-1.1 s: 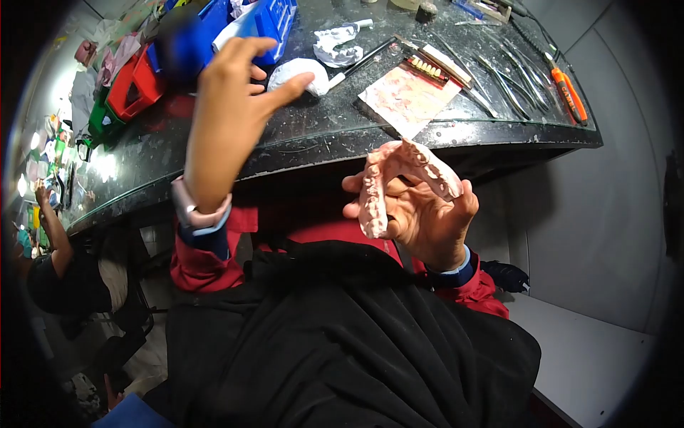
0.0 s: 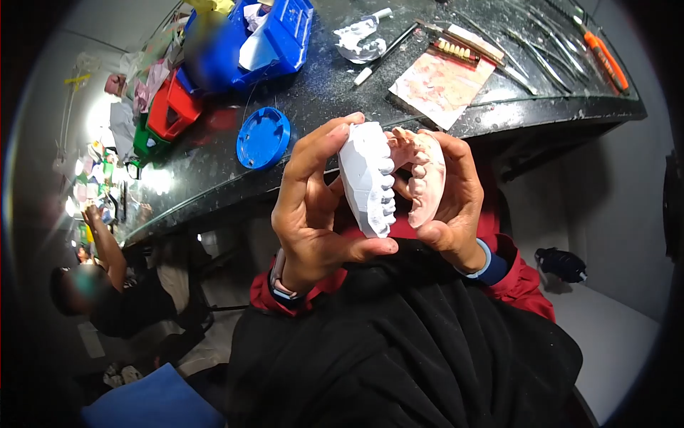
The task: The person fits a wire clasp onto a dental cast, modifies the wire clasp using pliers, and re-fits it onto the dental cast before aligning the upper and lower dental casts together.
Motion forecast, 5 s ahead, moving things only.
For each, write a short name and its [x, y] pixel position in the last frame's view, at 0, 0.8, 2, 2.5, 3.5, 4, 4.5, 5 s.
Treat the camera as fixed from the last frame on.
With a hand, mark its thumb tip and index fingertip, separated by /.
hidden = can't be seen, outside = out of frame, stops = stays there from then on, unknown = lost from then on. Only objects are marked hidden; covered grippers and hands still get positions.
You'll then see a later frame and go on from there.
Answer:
white dental cast: [368, 179] [383, 176] hidden [377, 177] [374, 188] [344, 236] [347, 259] [345, 258]
pink dental cast: [420, 174] [422, 177] [416, 183] [414, 184] [415, 196] [400, 248] [394, 267] [403, 269]
left hand: [398, 264]/[336, 126] [404, 258]/[367, 125] unknown
right hand: [411, 240]/[428, 128] [400, 246]/[434, 137] [399, 248]/[427, 143] [397, 249]/[422, 144] [407, 258]/[434, 158] [400, 277]/[422, 243] [404, 295]/[417, 291] [410, 293]/[425, 288]

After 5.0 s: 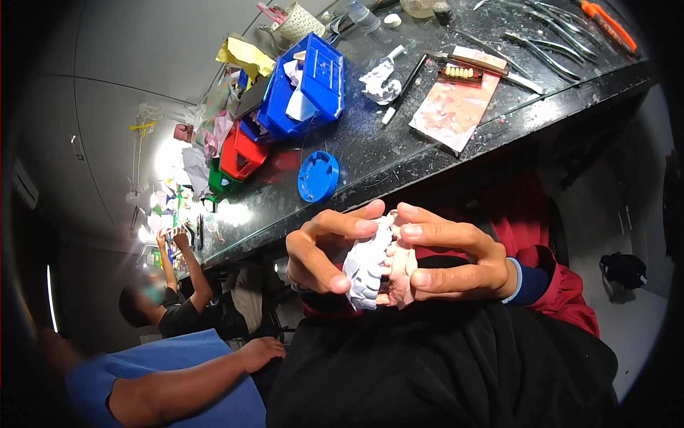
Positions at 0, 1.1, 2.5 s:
white dental cast: [367, 264] [397, 203] [401, 230]
pink dental cast: [401, 270] [432, 206] [432, 254]
left hand: [335, 291]/[329, 296] [410, 275]/[382, 161] [341, 264]/[349, 209]
right hand: [416, 293]/[409, 282] [431, 261]/[441, 167] [427, 266]/[441, 274]

